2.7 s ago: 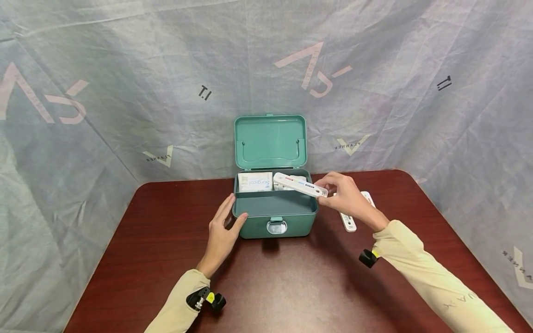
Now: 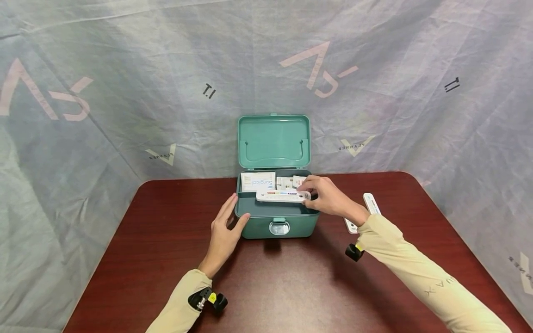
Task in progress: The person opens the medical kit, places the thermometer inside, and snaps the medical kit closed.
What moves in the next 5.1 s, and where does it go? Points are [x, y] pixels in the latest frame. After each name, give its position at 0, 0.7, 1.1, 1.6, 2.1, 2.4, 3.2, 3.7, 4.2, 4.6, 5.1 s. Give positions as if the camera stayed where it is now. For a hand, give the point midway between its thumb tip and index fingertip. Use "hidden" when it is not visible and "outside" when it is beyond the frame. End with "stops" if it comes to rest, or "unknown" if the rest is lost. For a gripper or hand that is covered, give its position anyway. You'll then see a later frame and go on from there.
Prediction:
right hand: [301, 197] [299, 199] [300, 201] [299, 204] [300, 203] [301, 199] [318, 193] [329, 190] [338, 194] [343, 197] [349, 201]

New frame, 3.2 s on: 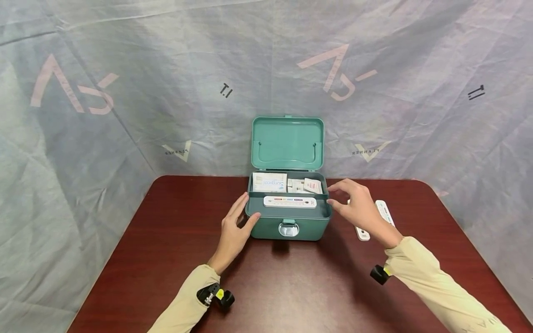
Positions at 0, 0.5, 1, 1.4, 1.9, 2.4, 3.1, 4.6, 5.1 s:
white thermometer case: [361, 230] [361, 230] [361, 230] [361, 230] [361, 230] [361, 230] [361, 230] [359, 219] [359, 217]
right hand: [329, 196] [340, 194] [350, 198] [355, 202] [361, 207] [363, 212] [366, 218] [364, 230] [365, 231]

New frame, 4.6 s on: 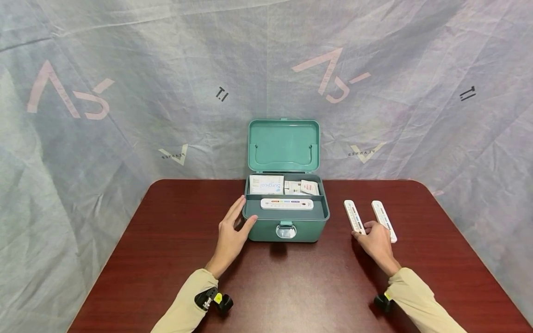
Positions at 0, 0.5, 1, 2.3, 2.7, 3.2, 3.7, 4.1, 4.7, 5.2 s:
white thermometer case: [355, 219] [355, 218] [356, 219] [356, 214] [356, 214] [354, 210] [352, 208] [353, 206] [352, 204] [349, 200]
right hand: [361, 231] [362, 231] [365, 231] [364, 228] [363, 227] [362, 224] [361, 220] [361, 219] [361, 217] [359, 213]

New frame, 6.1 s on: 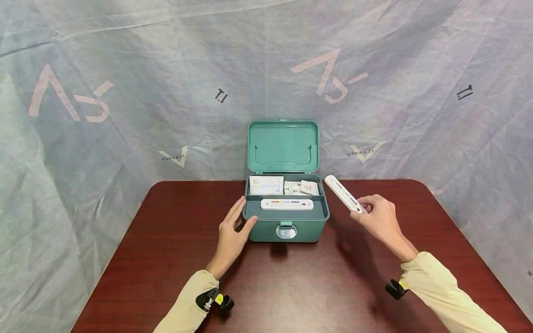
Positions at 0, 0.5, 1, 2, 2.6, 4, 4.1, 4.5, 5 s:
white thermometer case: [345, 195] [343, 193] [338, 192] [324, 194] [318, 195] [303, 200] [302, 201] [298, 203] [294, 204]
right hand: [357, 210] [354, 206] [350, 205] [339, 206] [333, 205] [320, 207] [319, 207] [316, 207] [312, 208]

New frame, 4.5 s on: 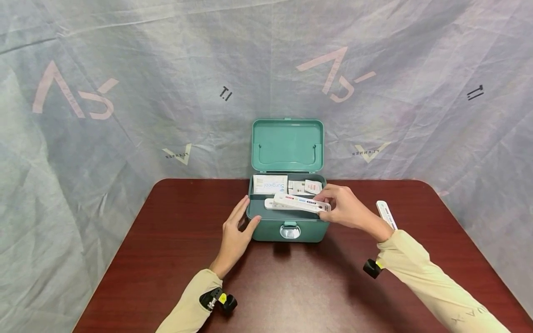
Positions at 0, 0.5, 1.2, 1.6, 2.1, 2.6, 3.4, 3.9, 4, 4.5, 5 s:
white thermometer case: [302, 203] [298, 205] [293, 208] [291, 208] [291, 210] stops
right hand: [320, 208] [316, 209] [309, 211] [307, 210] [306, 210] [305, 211] [305, 213] [305, 214] [306, 214] [306, 215] [309, 210]

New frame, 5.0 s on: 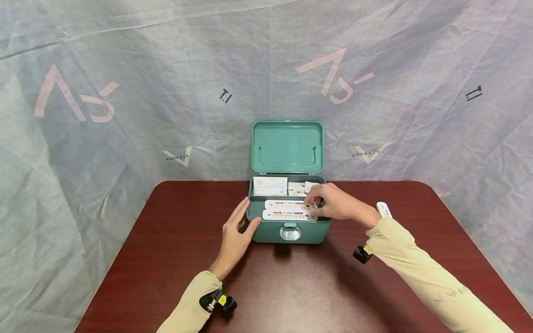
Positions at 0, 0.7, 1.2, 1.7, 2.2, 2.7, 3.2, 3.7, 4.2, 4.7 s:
right hand: [308, 211] [332, 198] [346, 196] [357, 196] [368, 199] [376, 205] [382, 207] [388, 211] [393, 214] [396, 221]

